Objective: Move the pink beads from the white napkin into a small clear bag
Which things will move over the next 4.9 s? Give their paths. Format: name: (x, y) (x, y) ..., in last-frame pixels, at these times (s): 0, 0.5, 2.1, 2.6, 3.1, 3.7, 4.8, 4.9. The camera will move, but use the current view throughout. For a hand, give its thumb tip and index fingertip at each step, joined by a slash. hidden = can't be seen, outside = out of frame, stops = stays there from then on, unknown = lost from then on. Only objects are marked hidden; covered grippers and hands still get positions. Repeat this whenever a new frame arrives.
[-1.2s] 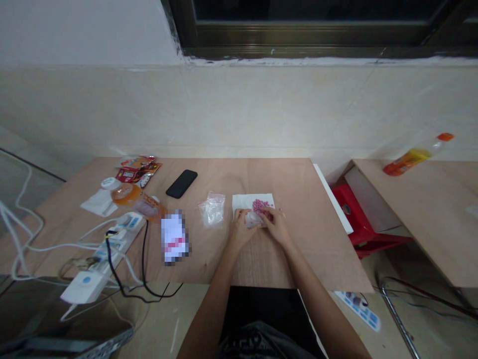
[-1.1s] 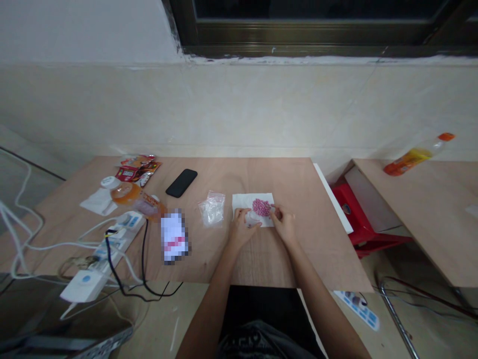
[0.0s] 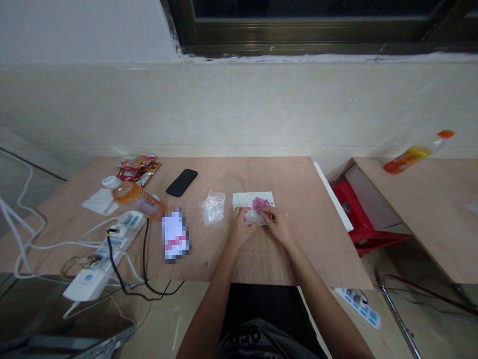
right hand: (263, 213)/(260, 213) (258, 216)/(256, 213) (260, 212)/(259, 213) (260, 212)/(259, 212) (262, 205)/(261, 203) (262, 207)/(261, 209) (272, 216)/(271, 217) (273, 217)/(271, 218)

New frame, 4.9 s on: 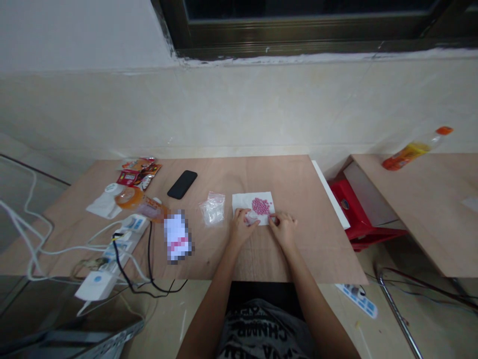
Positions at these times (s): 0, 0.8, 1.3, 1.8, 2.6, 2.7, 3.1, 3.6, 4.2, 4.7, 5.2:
right hand: (271, 217)/(270, 217) (276, 213)/(274, 212) (273, 204)/(272, 204) (272, 204)/(270, 204) (259, 215)/(258, 216) (258, 216)/(256, 216) (268, 217)/(268, 216) (267, 217)/(266, 218) (258, 214)/(256, 215) (265, 214)/(263, 215) (272, 213)/(271, 213)

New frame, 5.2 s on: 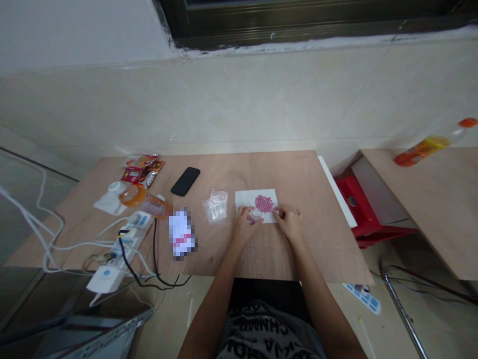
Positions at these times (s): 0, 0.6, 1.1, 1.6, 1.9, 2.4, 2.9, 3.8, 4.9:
right hand: (276, 211)/(275, 211) (276, 211)/(274, 211) (268, 212)/(267, 214) (263, 215)/(261, 214) (273, 208)/(271, 207) (276, 203)/(273, 203) (275, 203)/(273, 204) (275, 204)/(274, 204) (261, 218)/(260, 218)

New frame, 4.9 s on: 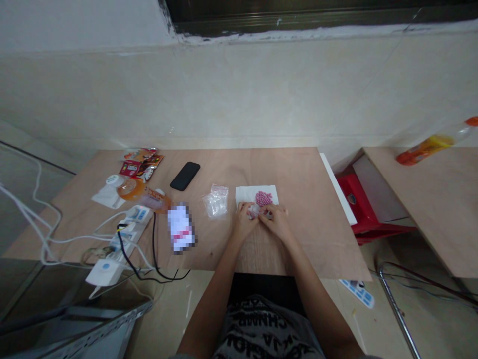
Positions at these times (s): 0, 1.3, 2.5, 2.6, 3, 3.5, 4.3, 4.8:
small clear zip bag: (254, 211) (262, 221) (259, 219) (259, 219) (262, 219) (265, 218) (244, 176) (247, 176)
left hand: (256, 218)/(255, 205) (255, 208)/(254, 211) (263, 209)/(260, 212) (263, 209)/(261, 212) (264, 211)/(263, 212) (261, 210)/(265, 212) (241, 166)/(240, 172) (243, 163)/(240, 157)
right hand: (261, 214)/(260, 214) (270, 208)/(270, 196) (263, 209)/(264, 196) (262, 209)/(265, 196) (265, 209)/(269, 197) (271, 209)/(276, 200) (286, 217)/(288, 214) (286, 217)/(285, 215)

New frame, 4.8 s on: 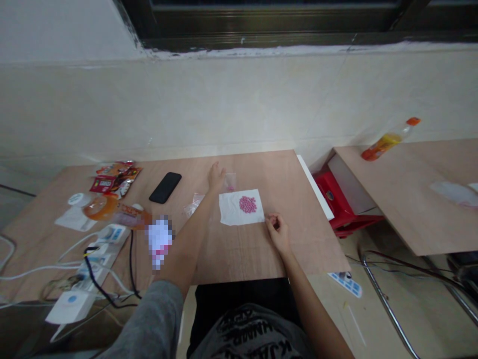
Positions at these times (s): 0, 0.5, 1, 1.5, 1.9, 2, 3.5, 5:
small clear zip bag: hidden hidden hidden hidden (227, 216) (227, 216) (247, 217) (246, 218)
left hand: (224, 170)/(221, 165) (197, 207)/(181, 203) (202, 202)/(179, 199) unknown
right hand: (268, 220)/(268, 217) (267, 220)/(266, 218) (267, 220)/(266, 218) (266, 220)/(265, 218) (261, 216)/(260, 215) (260, 215)/(259, 213) (257, 212)/(256, 212) (255, 213)/(254, 212)

